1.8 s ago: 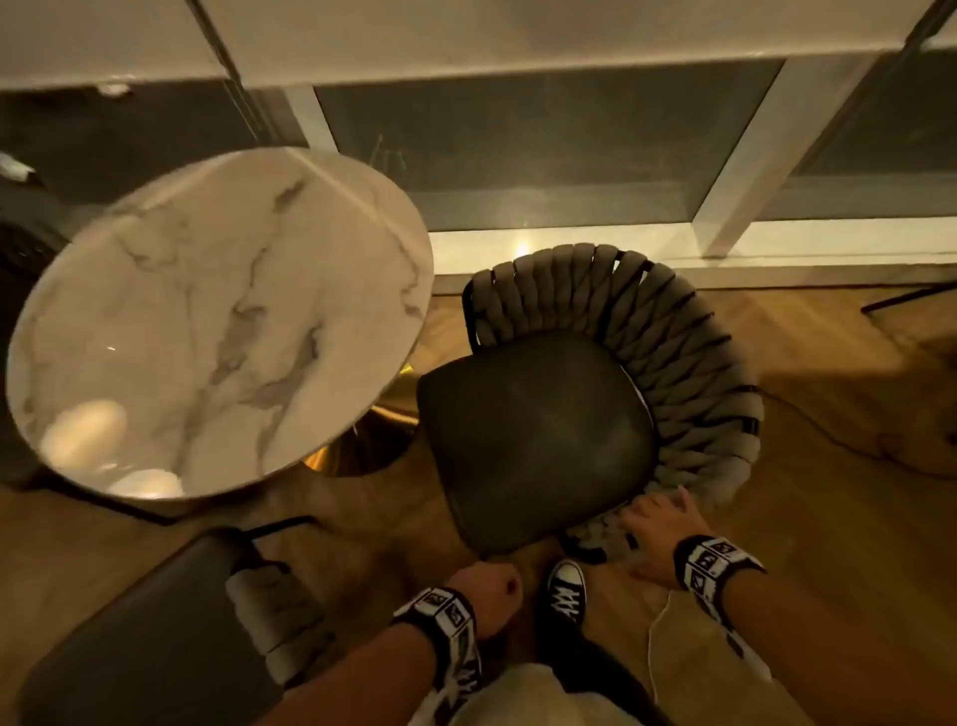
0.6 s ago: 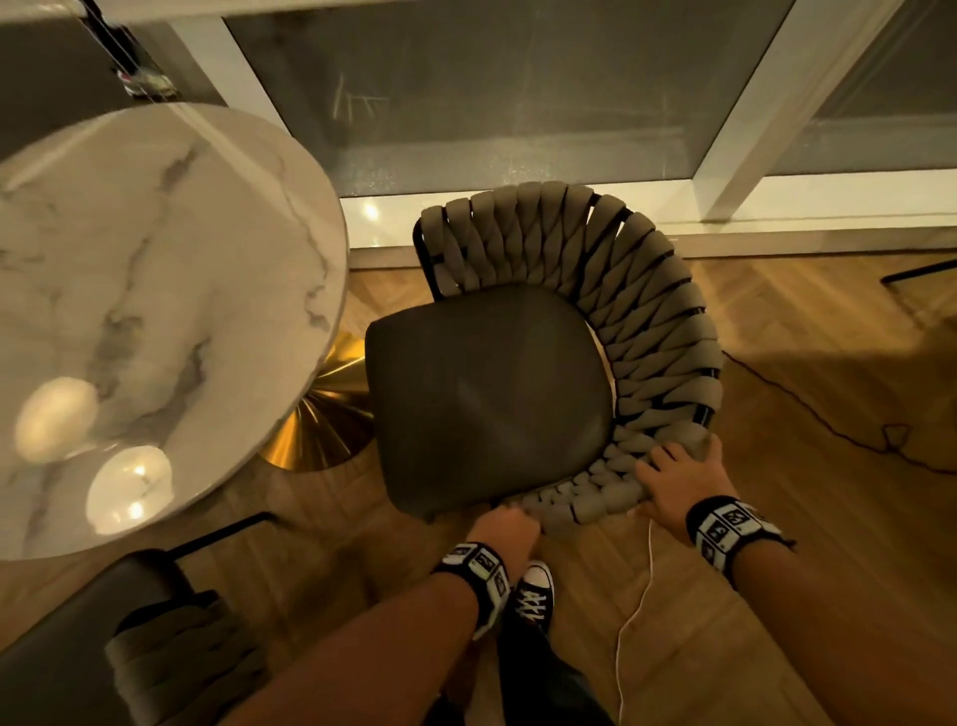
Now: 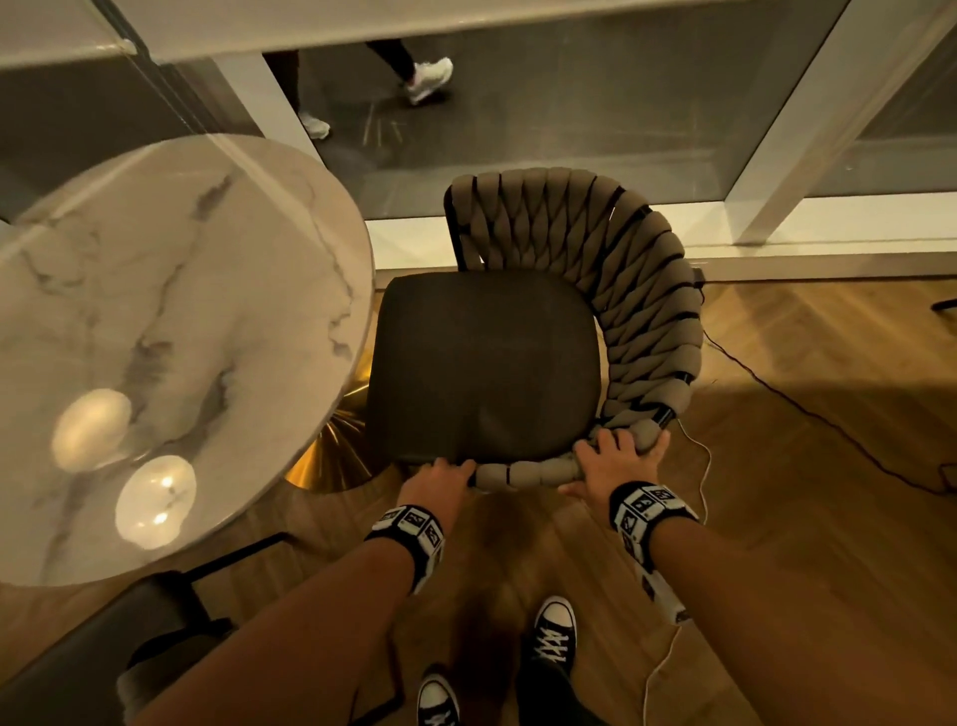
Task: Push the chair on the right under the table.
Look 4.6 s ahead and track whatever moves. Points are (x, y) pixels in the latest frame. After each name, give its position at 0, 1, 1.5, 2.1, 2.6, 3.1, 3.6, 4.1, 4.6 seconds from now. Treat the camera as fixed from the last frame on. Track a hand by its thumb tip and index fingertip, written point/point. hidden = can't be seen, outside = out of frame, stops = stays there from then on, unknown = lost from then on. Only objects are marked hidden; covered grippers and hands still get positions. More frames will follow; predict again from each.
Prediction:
grey woven-back chair: (531, 341) (529, 324) (528, 324) (474, 372) stops
grey woven-back chair: (120, 659) (120, 659) (120, 659) (120, 659) outside outside outside (245, 700) (217, 716)
left hand: (467, 488)/(471, 460) (474, 463)/(470, 435) (459, 492)/(457, 482) outside outside outside outside outside outside
right hand: (559, 485)/(577, 443) (563, 450)/(582, 414) (554, 469)/(566, 428) outside/(315, 718) outside outside outside outside outside

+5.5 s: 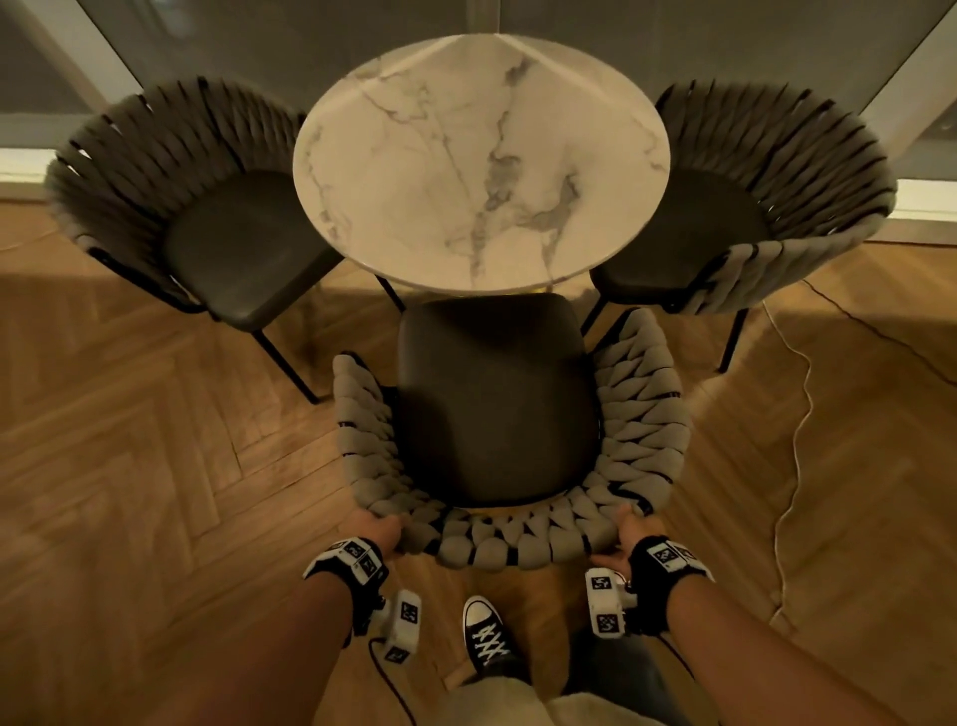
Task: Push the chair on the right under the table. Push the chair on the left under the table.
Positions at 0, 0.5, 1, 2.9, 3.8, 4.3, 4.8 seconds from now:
grey woven-back chair: (505, 431) (500, 424) (494, 427) (482, 412) stops
left hand: (409, 519)/(395, 523) (393, 504)/(383, 512) (382, 502)/(369, 511) unknown
right hand: (609, 504)/(618, 508) (592, 499)/(605, 508) (579, 521)/(589, 523) unknown

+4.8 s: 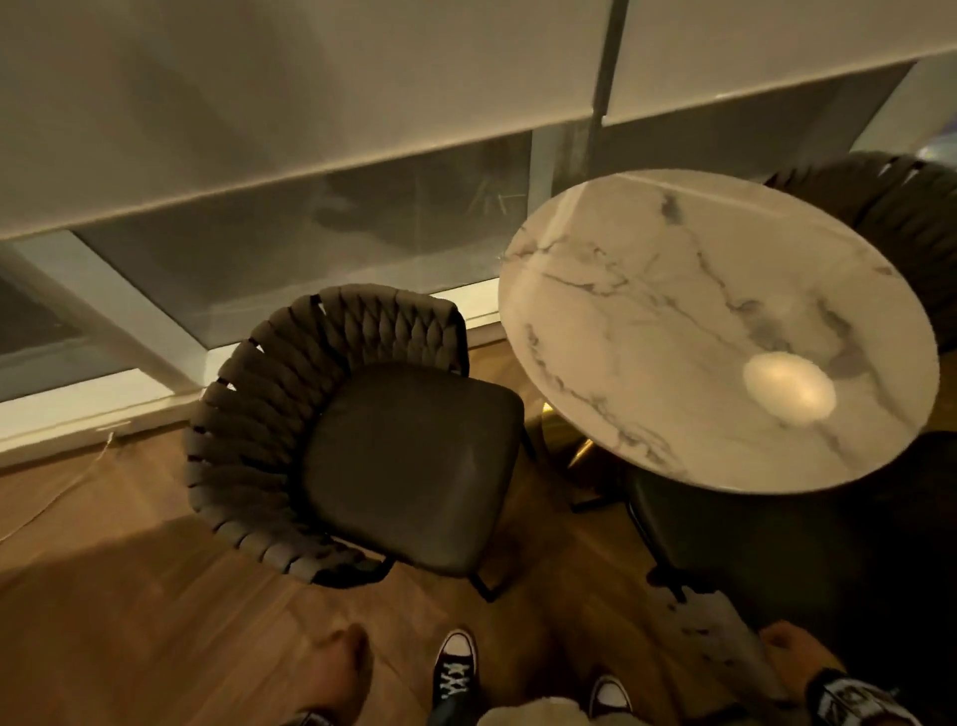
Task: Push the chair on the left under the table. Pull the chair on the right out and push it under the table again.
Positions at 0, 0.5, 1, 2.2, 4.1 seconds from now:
grey woven-back chair: (362, 437) (353, 433) (367, 425) (383, 409) (373, 370)

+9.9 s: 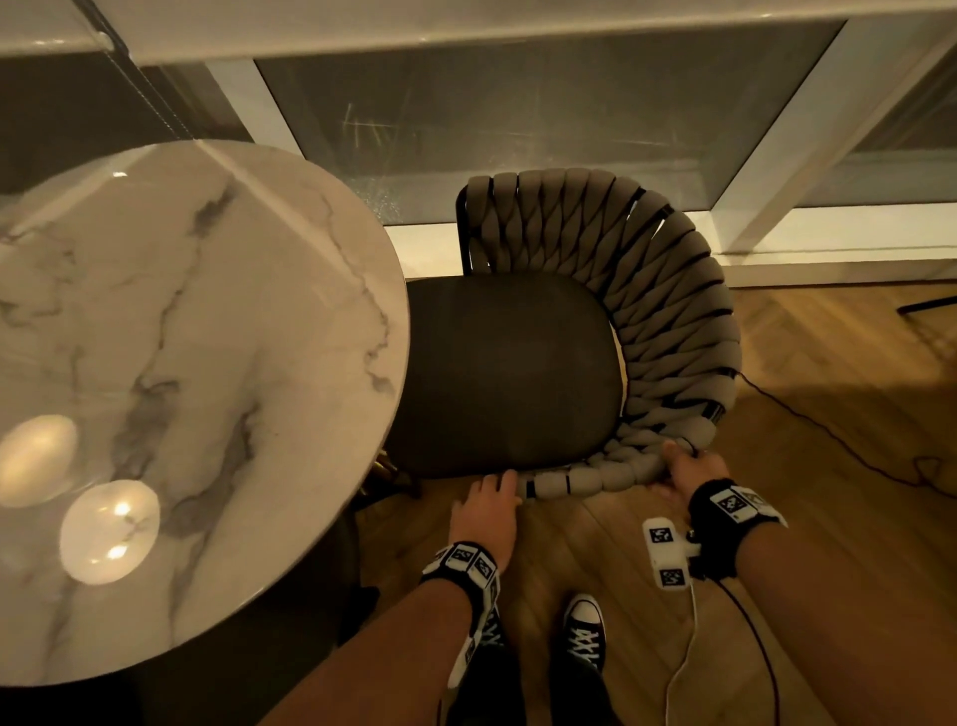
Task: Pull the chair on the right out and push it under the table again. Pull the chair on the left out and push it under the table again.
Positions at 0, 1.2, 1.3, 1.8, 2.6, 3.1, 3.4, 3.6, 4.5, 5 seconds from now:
grey woven-back chair: (561, 344) (548, 316) (545, 318) (539, 323) (538, 327) (543, 336) (550, 341) stops
grey woven-back chair: (224, 659) (224, 659) (224, 659) (224, 659) (224, 659) (224, 659) (224, 659) (224, 659) (224, 659) (250, 716)
left hand: (506, 500)/(510, 471) (474, 463)/(483, 437) (471, 472)/(482, 444) (474, 479)/(481, 451) (473, 481)/(482, 455) (477, 482)/(480, 459) (460, 511)/(462, 499) (401, 598)/(400, 615) outside outside
right hand: (665, 442)/(670, 452) (606, 416)/(624, 417) (605, 421)/(619, 418) (608, 433)/(610, 432) (607, 427)/(634, 429) (604, 439)/(627, 439) (578, 493)/(590, 489) (526, 587)/(522, 582) outside outside

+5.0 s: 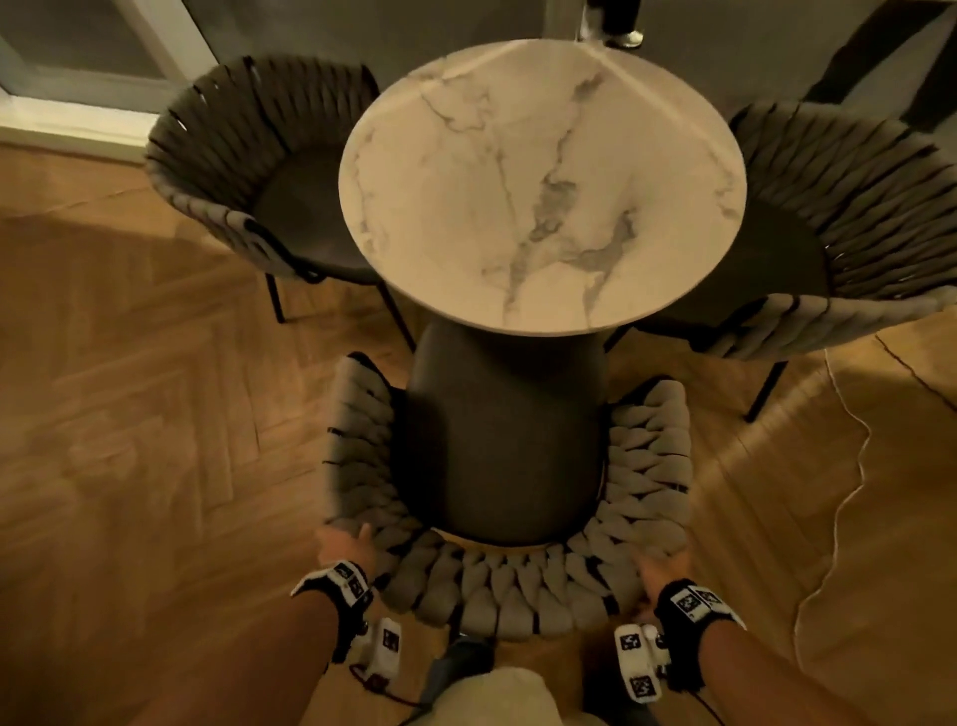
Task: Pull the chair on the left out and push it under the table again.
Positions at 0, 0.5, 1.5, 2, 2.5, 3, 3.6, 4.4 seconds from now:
grey woven-back chair: (504, 472) (491, 459) (499, 455) (493, 449) (512, 440) stops
grey woven-back chair: (277, 180) (277, 180) (277, 180) (277, 180) (277, 180) (277, 180) (277, 180) (301, 186)
left hand: (383, 541)/(335, 542) (345, 498)/(333, 517) (351, 502)/(340, 519) (345, 497)/(334, 507) (314, 535)/(314, 554) (145, 429)/(148, 440) (110, 292)/(117, 284) (183, 197)/(184, 177)
right hand: (621, 543)/(664, 548) (597, 536)/(621, 537) (571, 557)/(584, 566) (564, 564)/(574, 563) (503, 560)/(494, 579) (312, 420)/(309, 432) (204, 284)/(206, 293) (217, 215)/(241, 204)

